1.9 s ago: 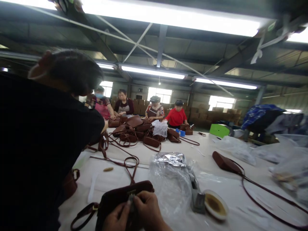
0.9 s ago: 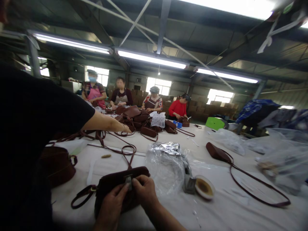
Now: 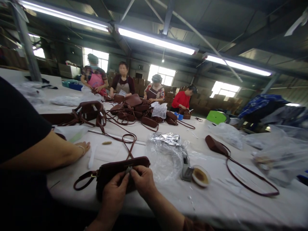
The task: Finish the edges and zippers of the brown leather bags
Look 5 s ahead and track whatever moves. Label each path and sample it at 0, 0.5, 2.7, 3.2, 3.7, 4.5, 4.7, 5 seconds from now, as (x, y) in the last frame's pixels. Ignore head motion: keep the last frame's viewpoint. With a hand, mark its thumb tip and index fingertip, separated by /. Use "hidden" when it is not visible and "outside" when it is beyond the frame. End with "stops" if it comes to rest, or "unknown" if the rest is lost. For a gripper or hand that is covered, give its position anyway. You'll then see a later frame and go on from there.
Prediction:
brown leather shoulder bag: (121, 175) (121, 175) hidden hidden (117, 174) (101, 180) stops
small white clasp wrapping paper: (129, 171) (129, 173) hidden hidden (119, 171) (110, 180) (110, 180) (111, 178)
right hand: (132, 171)/(129, 174) (129, 176)/(126, 176) unknown

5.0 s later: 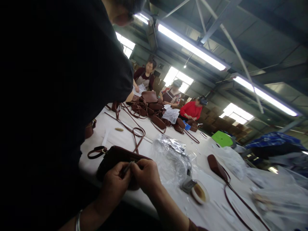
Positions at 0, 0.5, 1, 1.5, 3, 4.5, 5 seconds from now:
brown leather shoulder bag: (121, 163) (122, 163) (125, 165) (128, 166) stops
small white clasp wrapping paper: (131, 165) (131, 166) (132, 168) (133, 171) (134, 168) (130, 176) (134, 171)
left hand: (133, 168)/(132, 166) (132, 169)/(131, 163) (134, 167)/(132, 166) (134, 171)/(133, 169) (132, 173)/(133, 169) (128, 172)/(130, 174) (127, 184)/(134, 173)
right hand: (134, 164)/(134, 172) (135, 163)/(135, 172) (138, 170)/(133, 175) (138, 172)/(133, 172) (134, 171)/(131, 170) (132, 176)/(129, 175) (133, 171)/(130, 172)

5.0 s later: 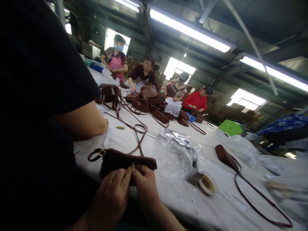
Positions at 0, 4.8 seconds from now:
brown leather shoulder bag: (127, 166) (158, 159)
left hand: (126, 181)/(133, 169) (165, 177)/(152, 178)
right hand: (131, 168)/(129, 169) (158, 178)/(156, 166)

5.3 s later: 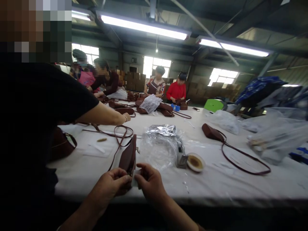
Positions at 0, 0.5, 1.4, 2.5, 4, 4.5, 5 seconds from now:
brown leather shoulder bag: (128, 159) (126, 160) (128, 161) (125, 162) (121, 164) stops
white paper strip: (135, 178) (132, 176) (134, 185) (121, 181) (117, 179) stops
left hand: (133, 175)/(127, 179) (132, 174)/(124, 179) (132, 172)/(129, 178) (123, 174)/(119, 179) (120, 176)/(117, 184) unknown
right hand: (136, 177)/(136, 167) (132, 175)/(134, 168) (138, 184)/(136, 188) (122, 177)/(123, 184) (118, 176)/(119, 181) unknown

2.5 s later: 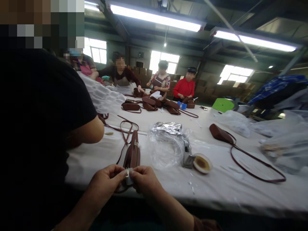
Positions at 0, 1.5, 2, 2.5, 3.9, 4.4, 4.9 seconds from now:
brown leather shoulder bag: (132, 158) (129, 160) (129, 160) (129, 160) (129, 158) (128, 157) (124, 157)
white paper strip: (128, 176) (125, 174) (124, 174) (123, 173) (126, 172) (124, 168) hidden

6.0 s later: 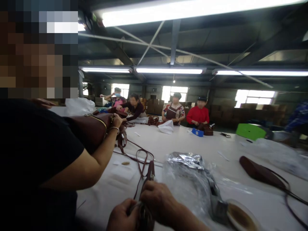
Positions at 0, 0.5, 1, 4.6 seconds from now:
right hand: (143, 202)/(144, 204) (142, 206)/(145, 205) (146, 211)/(146, 209) (228, 212)/(226, 216)

